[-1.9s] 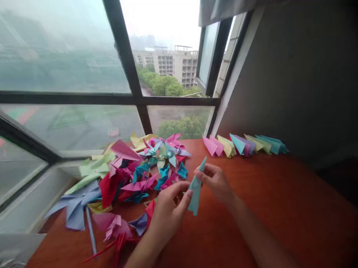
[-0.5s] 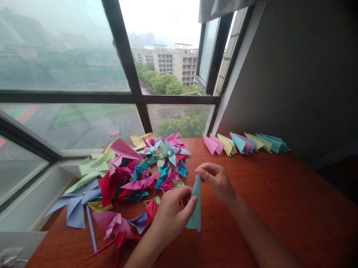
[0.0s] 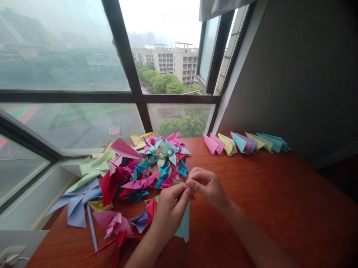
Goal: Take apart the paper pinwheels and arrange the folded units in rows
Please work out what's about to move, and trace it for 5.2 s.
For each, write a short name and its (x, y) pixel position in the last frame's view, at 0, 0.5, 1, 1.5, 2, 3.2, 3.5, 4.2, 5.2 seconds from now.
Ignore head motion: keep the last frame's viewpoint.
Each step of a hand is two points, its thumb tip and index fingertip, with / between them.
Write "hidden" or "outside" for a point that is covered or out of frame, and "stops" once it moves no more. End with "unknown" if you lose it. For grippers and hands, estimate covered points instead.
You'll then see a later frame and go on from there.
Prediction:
light blue paper airplane: (184, 220) (192, 201) (194, 187) (190, 177) (178, 168) (177, 178) (175, 176) (176, 175) (281, 145)
left hand: (192, 187)/(194, 201) (196, 193)/(197, 208) (193, 190)/(189, 208) (186, 184)/(185, 198) (176, 178)/(178, 191) (166, 173)/(166, 167) (163, 172)/(163, 168) (171, 175)/(171, 170) (186, 183)/(184, 177)
right hand: (190, 183)/(189, 188) (199, 169)/(201, 178) (200, 165)/(199, 175) (190, 174)/(193, 184) (181, 186)/(182, 188) (193, 176)/(189, 179) (199, 168)/(193, 166) (193, 176)/(188, 174) (277, 154)/(285, 149)

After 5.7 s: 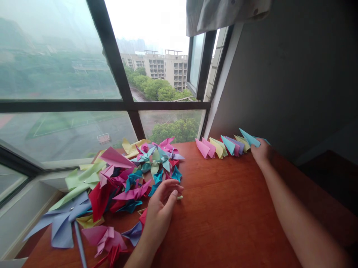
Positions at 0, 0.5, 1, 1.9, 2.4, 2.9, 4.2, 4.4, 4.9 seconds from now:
light blue paper airplane: (250, 138) (238, 142) stops
red paper airplane: (101, 199) (101, 199) (101, 199) (101, 199) (117, 200) (137, 201) (186, 187) (187, 181) (207, 184)
left hand: (180, 190)/(179, 184) (180, 192)/(181, 186) (181, 193)/(183, 188) (109, 197)/(107, 195) unknown
right hand: (253, 145)/(254, 139) (248, 147)/(246, 139) (202, 164)/(197, 157) (191, 176)/(186, 171) (191, 175)/(185, 172) (189, 173)/(186, 170) (195, 176)/(193, 171) (195, 172)/(193, 162) (203, 167)/(199, 165)

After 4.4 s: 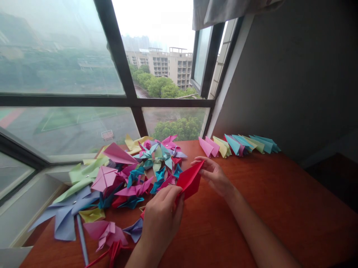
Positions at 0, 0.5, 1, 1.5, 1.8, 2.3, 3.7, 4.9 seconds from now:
red paper airplane: (190, 179) (209, 183) (210, 185) (203, 173) (198, 161) (194, 149) (198, 150) (198, 150)
pink paper airplane: (105, 179) (105, 179) (105, 179) (105, 179) (105, 179) (105, 179) (105, 179) (90, 184)
left hand: (179, 196)/(183, 193) (200, 213)/(203, 216) (199, 213)/(202, 218) (200, 215)/(207, 205) (198, 216)/(206, 213) (200, 222)/(206, 219) (192, 210)/(198, 209) (84, 186)/(83, 177)
right hand: (199, 170)/(196, 161) (206, 166)/(202, 163) (209, 175)/(217, 183) (211, 172)/(214, 176) (204, 162)/(206, 164) (200, 148)/(202, 149) (199, 170)/(200, 174) (198, 171)/(199, 174)

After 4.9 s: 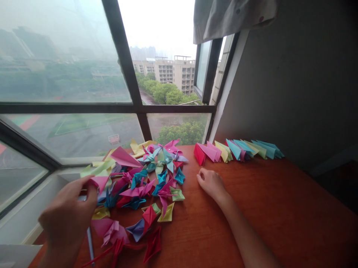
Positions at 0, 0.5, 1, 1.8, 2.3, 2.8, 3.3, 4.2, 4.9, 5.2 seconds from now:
pink paper airplane: (100, 183) (155, 176) (187, 183) (194, 203) (193, 204) (192, 208) (193, 207) (195, 227) (195, 240) (190, 237)
left hand: (94, 185)/(93, 176) (152, 184)/(142, 173) (181, 194)/(180, 184) (189, 194)/(190, 194) (187, 194)/(189, 194) (183, 196)/(183, 198) (187, 198)/(186, 208) (177, 192)/(177, 206) (190, 202)/(188, 217) (190, 202)/(184, 218)
right hand: (199, 175)/(200, 178) (189, 178)/(187, 180) (196, 171)/(192, 171) (184, 187)/(180, 186) (182, 190)/(178, 189) (182, 197)/(179, 192) (184, 194)/(185, 195) (183, 205)/(184, 208) (184, 197)/(187, 199) (186, 190)/(190, 194)

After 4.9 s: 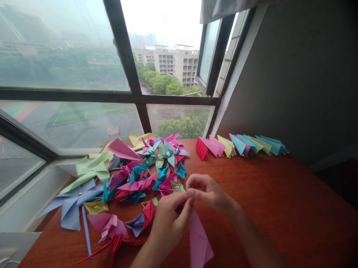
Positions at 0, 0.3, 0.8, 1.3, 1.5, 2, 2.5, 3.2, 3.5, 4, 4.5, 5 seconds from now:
pink paper airplane: (198, 238) (192, 235) (189, 231) (200, 197) (204, 189) (194, 214) (176, 193) (166, 184) (166, 181) (169, 182) (175, 180) (176, 188)
left hand: (193, 198)/(190, 214) (192, 198)/(186, 215) (190, 195)/(187, 211) (193, 200)/(185, 219) (193, 202)/(185, 219) (196, 199)/(194, 186) (178, 183)/(176, 183) (173, 182)/(170, 175) (174, 181)/(172, 176) (171, 182)/(172, 173) (175, 182)/(170, 168) (172, 182)/(169, 175)
right hand: (187, 193)/(189, 195) (189, 186)/(192, 190) (191, 183)/(191, 190) (203, 164)/(206, 173) (211, 158)/(213, 164) (193, 171)/(198, 179) (186, 186)/(187, 192) (187, 188)/(181, 189) (185, 190)/(176, 187) (184, 187)/(179, 187) (189, 180)/(185, 180) (189, 180)/(185, 180)

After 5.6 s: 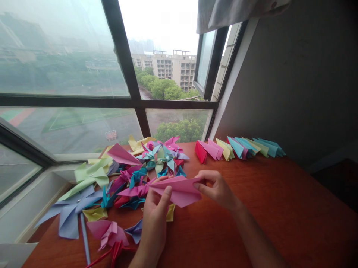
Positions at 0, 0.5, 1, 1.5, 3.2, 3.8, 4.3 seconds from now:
pink paper airplane: (179, 190) (215, 149) (209, 149) stops
pink paper airplane: (123, 155) (123, 155) (123, 155) (123, 155) (116, 140) (187, 171) (186, 174)
left hand: (171, 184)/(167, 179) (179, 188)/(179, 184) (179, 190)/(180, 185) (176, 191)/(177, 187) (106, 148)/(94, 142) (177, 178)/(170, 176) (178, 184)/(175, 185)
right hand: (194, 185)/(195, 189) (223, 154)/(223, 156) (217, 151)/(216, 149) (208, 164)/(205, 164) (196, 174)/(192, 174) (191, 178)/(189, 181) (195, 174)/(193, 182)

